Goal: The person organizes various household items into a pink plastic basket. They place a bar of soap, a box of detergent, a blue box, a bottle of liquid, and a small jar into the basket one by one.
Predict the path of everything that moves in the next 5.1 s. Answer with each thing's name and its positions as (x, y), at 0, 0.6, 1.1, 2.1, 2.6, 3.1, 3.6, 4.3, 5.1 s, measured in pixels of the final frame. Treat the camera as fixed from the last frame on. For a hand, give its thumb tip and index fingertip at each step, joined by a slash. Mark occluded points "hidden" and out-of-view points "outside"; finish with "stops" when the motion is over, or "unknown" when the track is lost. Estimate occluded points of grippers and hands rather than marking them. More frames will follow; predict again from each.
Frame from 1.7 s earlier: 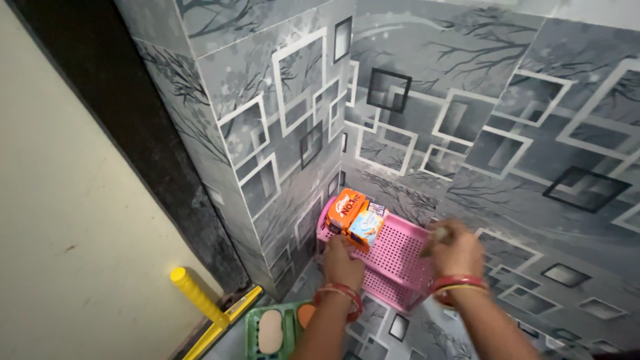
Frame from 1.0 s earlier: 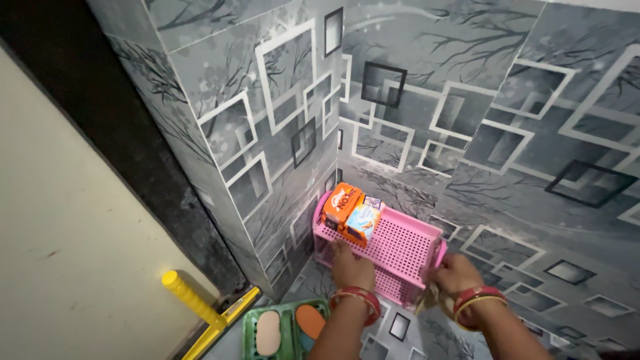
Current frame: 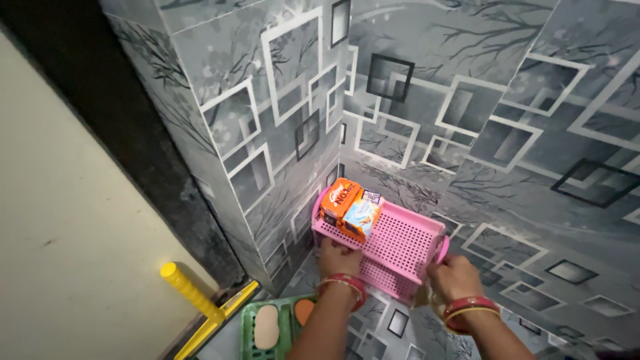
beige wiping cloth: (427, 292) (425, 294) (422, 296) (486, 276) (639, 348) outside hidden hidden outside
blue Mahabar soap packet: hidden hidden hidden hidden hidden hidden outside outside (593, 288)
left hand: (363, 248)/(344, 235) (365, 245)/(346, 234) (360, 247)/(341, 232) (429, 242)/(431, 249) outside outside outside (592, 355)/(582, 358) (564, 279)/(609, 295)
right hand: (433, 268)/(436, 266) (436, 270)/(436, 264) (422, 268)/(429, 265) (465, 247)/(466, 237) outside outside outside outside outside

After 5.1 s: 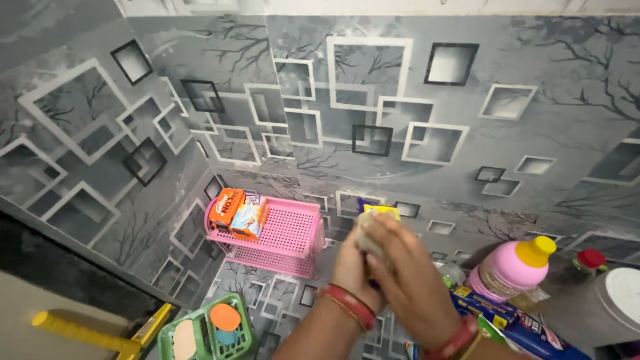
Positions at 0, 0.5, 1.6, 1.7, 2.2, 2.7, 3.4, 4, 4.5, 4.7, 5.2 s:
beige wiping cloth: (368, 240) (398, 180) (298, 241) (298, 243) (292, 243) (284, 234) (291, 256) (376, 211) hidden hidden hidden
blue Mahabar soap packet: (378, 218) (337, 193) (278, 222) (279, 224) (278, 224) (268, 222) stops
left hand: (359, 218)/(388, 220) (307, 158)/(357, 174) (228, 243)/(226, 230) (226, 246)/(229, 230) (231, 253)/(233, 236) (241, 260)/(243, 239) (242, 270)/(239, 242) (372, 215)/(379, 208) (419, 251)/(419, 234) (412, 255)/(411, 233) (391, 255)/(392, 233)
right hand: (374, 260)/(369, 225) (383, 164)/(381, 158) (286, 225)/(293, 227) (287, 229)/(294, 231) (280, 242)/(296, 222) (273, 238)/(285, 221) (278, 248)/(286, 226) (355, 190)/(357, 189) (447, 277)/(454, 279) (459, 286)/(466, 289) (461, 308)/(459, 290)

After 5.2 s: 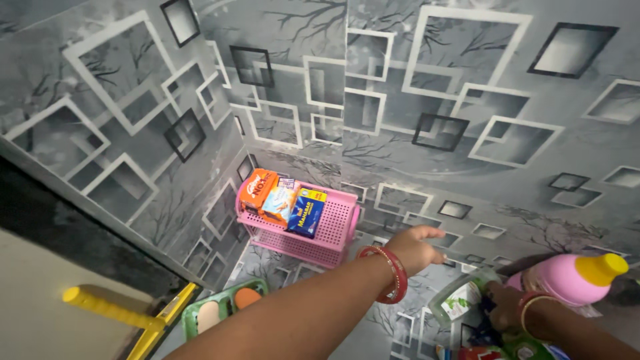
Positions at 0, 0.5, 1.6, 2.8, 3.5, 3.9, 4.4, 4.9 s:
beige wiping cloth: hidden hidden hidden (475, 310) (346, 137) (312, 142) (336, 218) (331, 228)
blue Mahabar soap packet: (487, 305) (488, 304) (487, 302) (452, 268) (326, 176) (331, 184) (322, 177) (319, 204)
left hand: (445, 260)/(442, 235) (424, 253)/(424, 230) (409, 252)/(408, 229) (409, 238)/(407, 220) (290, 137)/(334, 163) (296, 156)/(332, 175) (287, 142)/(306, 167) (293, 189)/(288, 189)
right hand: (497, 318)/(493, 298) (488, 313)/(492, 297) (486, 321)/(492, 307) (448, 291)/(445, 263) (354, 90)/(349, 110) (314, 153)/(319, 135) (310, 184)/(315, 192) (315, 203)/(320, 202)

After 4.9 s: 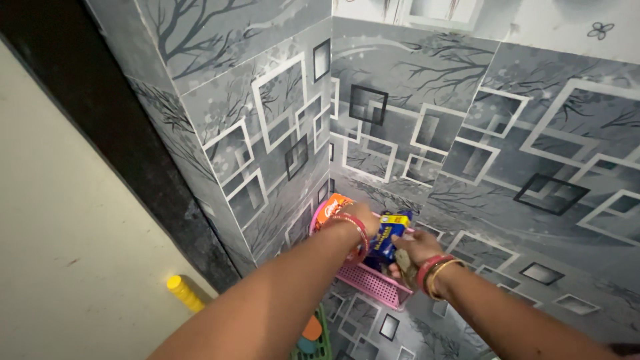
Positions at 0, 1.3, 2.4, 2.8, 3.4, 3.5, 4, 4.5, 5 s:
beige wiping cloth: (405, 265) (425, 269) outside outside (605, 300) (598, 290) (547, 318) (456, 276) (403, 275)
blue Mahabar soap packet: (389, 237) (386, 233) (373, 238) stops
blue Mahabar soap packet: hidden hidden outside outside outside outside (514, 270) (426, 243) (388, 238)
left hand: (377, 221)/(368, 219) (377, 265)/(374, 250) outside outside (600, 325)/(558, 300) (602, 334)/(555, 300) (482, 275)/(451, 255) (413, 256)/(401, 239) (370, 258)/(365, 238)
right hand: (392, 237)/(396, 236) (409, 267)/(405, 251) outside outside (623, 324)/(597, 311) (614, 305)/(592, 293) (556, 272)/(530, 290) (436, 249)/(448, 233) (399, 246)/(412, 239)

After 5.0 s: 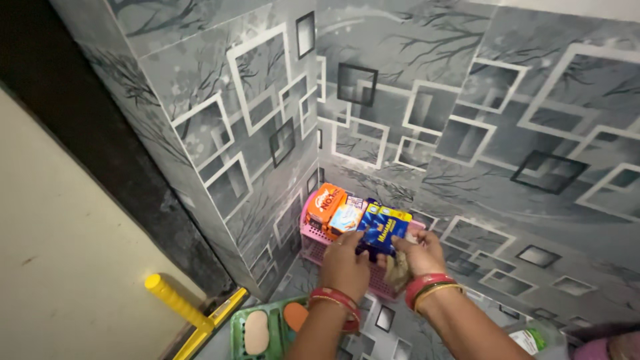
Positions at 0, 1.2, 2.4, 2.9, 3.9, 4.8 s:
beige wiping cloth: (398, 268) (386, 269) (603, 264) outside hidden hidden
left hand: (365, 252)/(358, 231) (363, 245)/(357, 226) (536, 226)/(590, 239) outside outside outside
right hand: (394, 238)/(407, 231) (375, 267)/(384, 228) (592, 234)/(575, 213) outside outside outside

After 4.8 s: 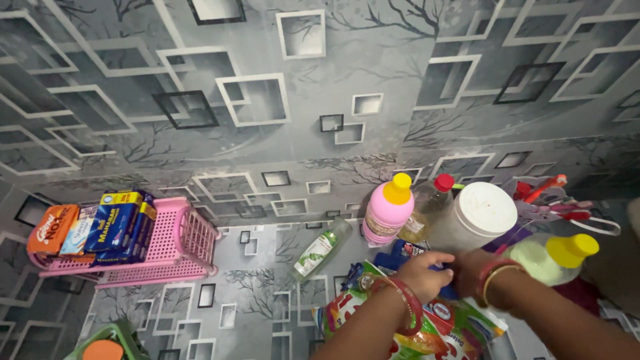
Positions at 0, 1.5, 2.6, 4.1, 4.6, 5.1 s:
blue bottle with red cap: (425, 266) (142, 251) (25, 239) (13, 235) (28, 231) (48, 201)
left hand: (452, 272)/(452, 257) (216, 258)/(190, 233) (130, 285)/(124, 262) (155, 299)/(161, 274) (148, 304)/(155, 270) (155, 303)/(161, 269)
right hand: (459, 289)/(452, 274) (190, 230)/(190, 213) (104, 201)/(98, 181) (109, 191)/(83, 182) (103, 200)/(85, 185) (124, 155)/(117, 135)

